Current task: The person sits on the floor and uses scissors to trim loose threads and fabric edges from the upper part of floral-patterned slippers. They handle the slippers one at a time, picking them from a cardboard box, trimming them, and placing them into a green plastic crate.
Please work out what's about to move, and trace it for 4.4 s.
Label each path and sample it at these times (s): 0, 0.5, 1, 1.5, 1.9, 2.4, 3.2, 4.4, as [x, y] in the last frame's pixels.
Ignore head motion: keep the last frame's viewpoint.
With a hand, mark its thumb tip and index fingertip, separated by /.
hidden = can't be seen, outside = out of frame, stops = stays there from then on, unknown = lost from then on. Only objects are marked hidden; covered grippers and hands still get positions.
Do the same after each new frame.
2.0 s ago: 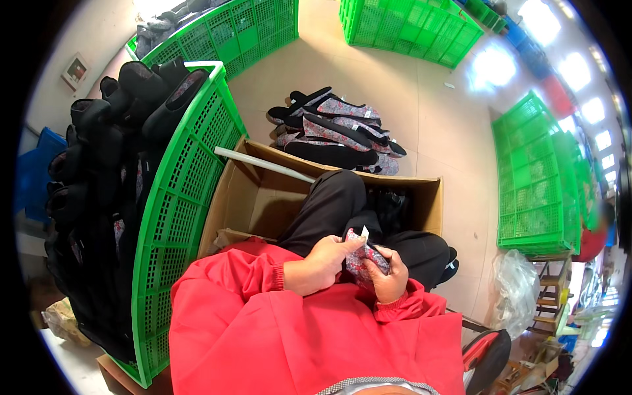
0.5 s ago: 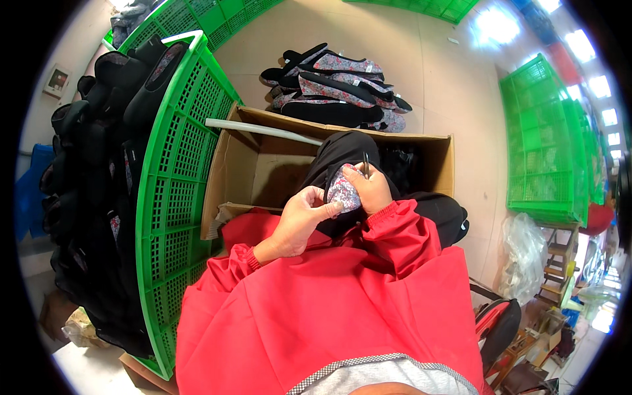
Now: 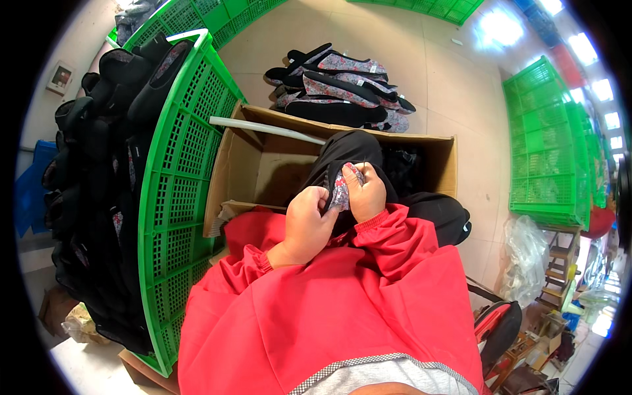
black slipper with floral lining: [340, 195] [338, 189] [340, 186] [355, 192] [348, 192] [337, 181] [335, 186] [332, 196]
small thread snips: [360, 176] [363, 189] [365, 182] [394, 180] [376, 182] [358, 177] [366, 184] [377, 212]
left hand: [336, 207]/[327, 200] [311, 190]/[315, 187] [334, 196]/[340, 178] [338, 194]/[341, 178] [338, 184]/[344, 169] [325, 145]/[322, 145] [320, 162]/[324, 155] [316, 149]/[296, 124]
right hand: [346, 168]/[350, 173] [347, 191]/[345, 179] [344, 188]/[348, 177] [375, 182]/[385, 169] [357, 191]/[366, 185] [343, 186]/[352, 182] [343, 196]/[349, 190] [369, 213]/[361, 204]

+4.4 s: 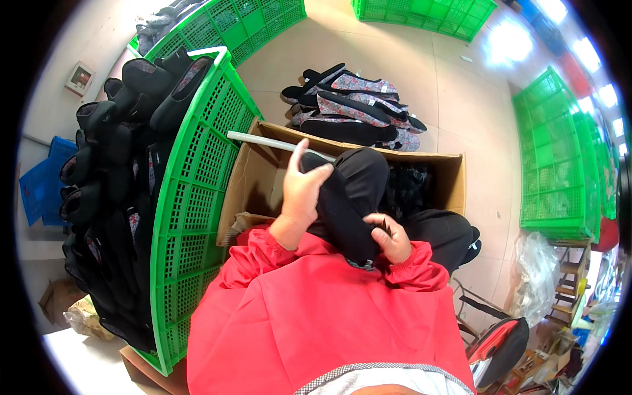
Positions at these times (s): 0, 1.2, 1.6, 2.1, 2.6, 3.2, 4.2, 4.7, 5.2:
black slipper with floral lining: [341, 210] [319, 151] [72, 131] [52, 248] hidden hidden hidden hidden hidden
black slipper with floral lining: [353, 109] [353, 109] [353, 109] [353, 109] [353, 109] [353, 109] [353, 109] [358, 90] [353, 204]
small thread snips: [383, 226] [437, 226] [428, 210] [433, 204] [426, 208] [415, 213] [415, 213] [413, 214] [410, 221]
left hand: [325, 165]/[308, 141] [284, 146]/[283, 133] [94, 170]/[79, 161] [64, 237]/[52, 233] [68, 232]/[66, 228] [58, 226]/[53, 222] [343, 117]/[351, 103] [347, 96]/[350, 85] [334, 191]/[357, 178]
right hand: [376, 227]/[369, 218] [441, 211]/[441, 206] [435, 205]/[434, 195] [427, 202]/[426, 194] [424, 209]/[423, 201] [411, 211]/[410, 202] [405, 212]/[401, 206] [402, 212]/[398, 206] [395, 224]/[393, 207]

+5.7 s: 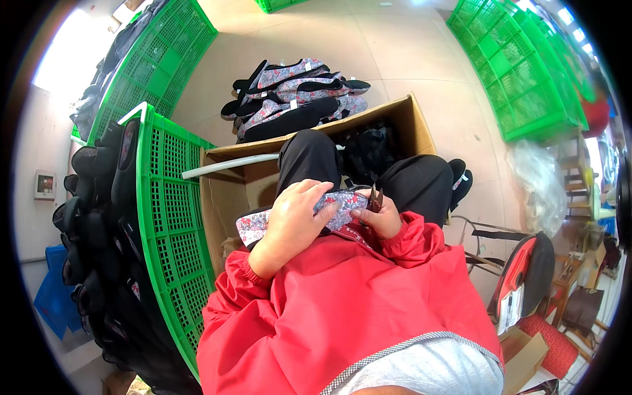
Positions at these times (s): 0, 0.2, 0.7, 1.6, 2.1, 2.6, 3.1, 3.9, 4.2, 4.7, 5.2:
black slipper with floral lining: [301, 216] [302, 219] [306, 219] [306, 220] [307, 223] [308, 221] [308, 220] [307, 217] [306, 217] [305, 216] [314, 215]
small thread snips: [375, 199] [377, 201] [383, 206] [379, 181] [385, 179] [365, 198] [357, 203] [380, 202] [380, 198] [375, 184] [363, 191]
left hand: [333, 204]/[329, 187] [340, 205]/[337, 193] [344, 186]/[340, 186] [342, 183]/[341, 181] [349, 197]/[347, 194] [347, 188]/[344, 186] [349, 187]/[346, 186] [340, 162]/[340, 155] [352, 177]/[350, 167] [351, 207]/[346, 188] [341, 209]/[337, 184]
right hand: [353, 211]/[350, 196] [356, 217]/[352, 201] [367, 222]/[359, 205] [356, 188]/[356, 190] [367, 182]/[361, 184] [375, 190]/[367, 197] [362, 204]/[357, 207] [372, 224]/[367, 208] [367, 213]/[366, 206] [363, 189]/[361, 195] [375, 187]/[357, 189]

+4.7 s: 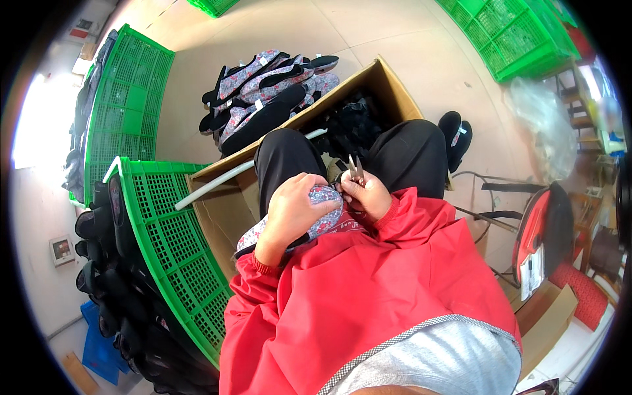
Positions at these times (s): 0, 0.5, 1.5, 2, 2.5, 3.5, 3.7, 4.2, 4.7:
black slipper with floral lining: [294, 219] [303, 216] [301, 218] [301, 219] [300, 219] [279, 204] [272, 201] [273, 201] [299, 225]
small thread snips: [355, 171] [344, 183] [332, 198] [331, 196] [339, 179] [342, 178] [328, 179] [304, 177] [352, 147]
left hand: [333, 204]/[324, 185] [322, 210]/[311, 185] [322, 215]/[302, 187] [325, 215]/[307, 188] [327, 214]/[309, 186] [272, 155]/[283, 156] [265, 153]/[278, 156] [266, 154]/[278, 157] [331, 190]/[326, 193]
right hand: [344, 180]/[344, 186] [354, 176]/[338, 180] [338, 204]/[326, 198] [338, 202]/[328, 197] [345, 181]/[338, 178] [330, 184]/[332, 189] [316, 188]/[318, 193] [298, 175]/[300, 178] [337, 152]/[333, 150]

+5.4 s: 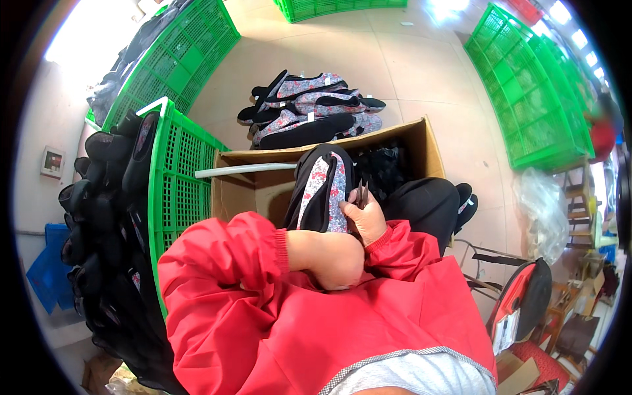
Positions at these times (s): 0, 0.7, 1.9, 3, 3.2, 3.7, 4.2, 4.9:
black slipper with floral lining: [324, 197] [317, 226] [318, 232] [325, 236] stops
small thread snips: [361, 195] [382, 204] [390, 172] [369, 196] stops
left hand: [338, 284]/[333, 276] [338, 196]/[334, 190] [358, 195]/[344, 199] [363, 194]/[357, 193] [364, 194]/[356, 199] stops
right hand: [339, 204]/[350, 200] [363, 205]/[363, 205] [390, 169]/[378, 174] [370, 202]/[375, 203] stops

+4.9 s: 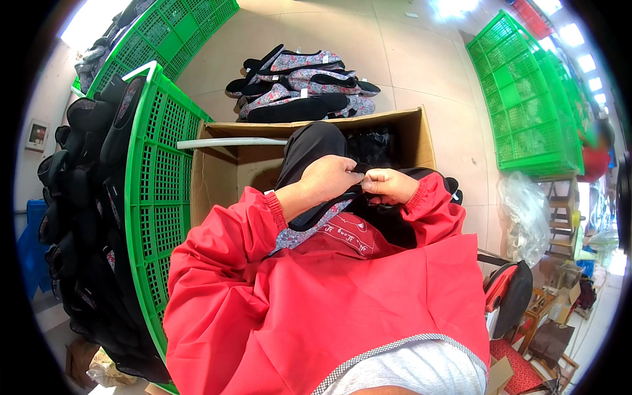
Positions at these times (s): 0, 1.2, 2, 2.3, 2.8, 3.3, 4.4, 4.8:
black slipper with floral lining: [313, 217] [305, 208] [320, 203] [318, 201] [318, 199] [319, 198] [317, 202] [329, 198]
small thread snips: [362, 180] [367, 191] [358, 180] [353, 176] [355, 180] [357, 178] [357, 174] [364, 145]
left hand: [359, 176]/[347, 181] [325, 181]/[333, 164] [334, 171]/[334, 163] [330, 168]/[328, 161] [330, 164]/[328, 158] [332, 166]/[330, 161] [329, 175]/[330, 164] [337, 162]/[339, 141]
right hand: [362, 184]/[367, 191] [374, 188]/[362, 189] [358, 184]/[353, 177] [348, 182]/[348, 174] [345, 183]/[352, 175] [349, 178]/[352, 173] [337, 178]/[358, 163] [354, 158]/[362, 140]

